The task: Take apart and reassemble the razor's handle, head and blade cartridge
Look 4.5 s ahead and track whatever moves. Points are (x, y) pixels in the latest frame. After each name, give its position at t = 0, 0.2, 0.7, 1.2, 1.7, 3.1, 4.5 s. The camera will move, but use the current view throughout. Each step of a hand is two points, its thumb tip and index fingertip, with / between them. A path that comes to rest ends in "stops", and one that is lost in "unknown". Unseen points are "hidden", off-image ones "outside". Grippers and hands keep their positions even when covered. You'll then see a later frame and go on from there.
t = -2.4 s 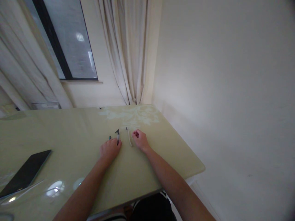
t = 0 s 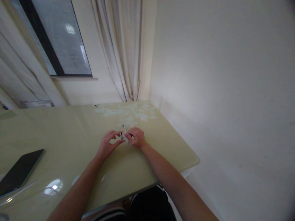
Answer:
black and silver razor handle: (129, 135) (129, 135) (129, 136) (125, 136) (123, 136) (139, 124) (135, 127)
black and teal blade cartridge: (122, 136) (122, 136) (121, 136) (119, 135) (118, 135) (125, 134) (145, 126)
left hand: (124, 139)/(123, 132) (124, 138)/(122, 132) (123, 138)/(122, 132) (121, 138)/(121, 132) (120, 139)/(120, 133) (128, 138)/(126, 131) (105, 141)/(104, 135)
right hand: (125, 134)/(129, 139) (125, 135)/(129, 139) (124, 135)/(128, 139) (124, 134)/(123, 142) (123, 135)/(125, 143) (141, 121)/(138, 129) (136, 124)/(133, 133)

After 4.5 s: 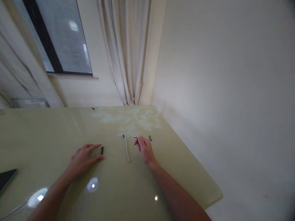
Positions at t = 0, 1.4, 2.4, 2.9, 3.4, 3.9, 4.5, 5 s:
black and silver razor handle: (137, 139) (134, 151) (131, 156) (134, 150) (134, 149) (131, 146) (127, 150) (124, 151)
black and teal blade cartridge: (102, 150) (125, 153) (123, 154) (126, 154) (126, 154) (122, 151) (116, 149) (118, 151)
left hand: (101, 153)/(100, 144) (125, 156)/(125, 146) (124, 154)/(127, 153) (127, 157)/(127, 147) (127, 158)/(128, 148) (124, 155)/(123, 146) (117, 153)/(119, 144) (119, 156)/(119, 146)
right hand: (139, 136)/(135, 145) (125, 151)/(123, 154) (124, 157)/(122, 152) (123, 152)/(128, 157) (123, 152)/(126, 156) (128, 145)/(124, 154) (126, 148)/(127, 151) (123, 153)/(124, 155)

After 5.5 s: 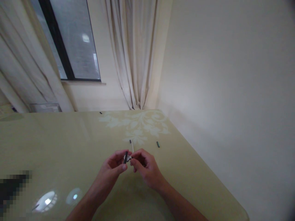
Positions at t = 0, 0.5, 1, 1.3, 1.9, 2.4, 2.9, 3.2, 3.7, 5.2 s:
black and silver razor handle: (131, 158) (136, 157) (137, 159) (137, 160) (138, 160) (138, 159) (138, 159) (138, 160) (138, 160) (168, 134)
black and teal blade cartridge: (125, 158) (126, 156) (128, 159) (128, 159) (128, 159) (128, 159) (129, 159) (129, 160) (128, 162) (161, 128)
left hand: (128, 165)/(127, 153) (128, 164)/(126, 151) (131, 166)/(130, 153) (132, 165)/(130, 153) (132, 166)/(131, 152) (132, 166)/(130, 153) (132, 166)/(131, 153) (133, 167)/(131, 154) (132, 169)/(130, 156) (128, 156)/(127, 161)
right hand: (131, 161)/(131, 160) (135, 158)/(134, 157) (133, 161)/(133, 158) (134, 161)/(133, 159) (133, 161)/(133, 159) (134, 161)/(133, 159) (134, 161)/(133, 159) (134, 162)/(133, 161) (133, 163)/(132, 161) (165, 134)/(163, 134)

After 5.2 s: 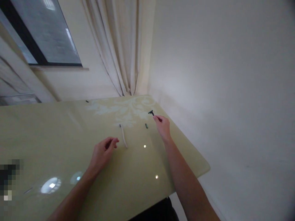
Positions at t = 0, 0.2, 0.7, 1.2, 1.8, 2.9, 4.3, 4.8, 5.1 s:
black and silver razor handle: (155, 116) (154, 122) (153, 123) (153, 124) stops
black and teal blade cartridge: (147, 126) (147, 126) (147, 126) (145, 126) (144, 126) (121, 144) (114, 140) stops
black and teal blade cartridge: (150, 112) (150, 118) stops
cream toothbrush: (124, 136) (124, 136) (122, 136) (149, 119) (159, 114) (129, 132) (125, 135) stops
left hand: (118, 138)/(119, 142) (131, 144)/(123, 148) (122, 144)/(120, 151) (144, 131)/(143, 136) (146, 128)/(144, 126) (122, 147)/(120, 139) (114, 143)/(113, 136) stops
right hand: (153, 116)/(152, 117) (153, 121)/(152, 123) (151, 124)/(151, 126) (143, 117)/(140, 125) (155, 114)/(155, 124) (123, 144)/(125, 146) (131, 138)/(127, 141) stops

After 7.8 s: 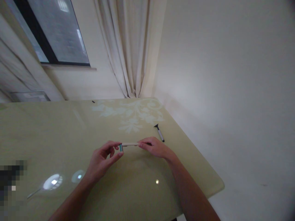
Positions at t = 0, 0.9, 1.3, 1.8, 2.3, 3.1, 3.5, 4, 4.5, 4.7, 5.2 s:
cream toothbrush: (135, 144) (135, 141) (133, 140) (133, 139) (131, 143) (132, 139) (132, 144) (135, 138) (133, 143) (136, 138) (133, 140)
right hand: (137, 146)/(135, 149) (137, 142)/(134, 143) (136, 142)/(134, 141) (136, 141)/(134, 141) (135, 143)/(133, 143) (136, 142)/(134, 142) (135, 143)/(133, 144) (138, 139)/(137, 140) stops

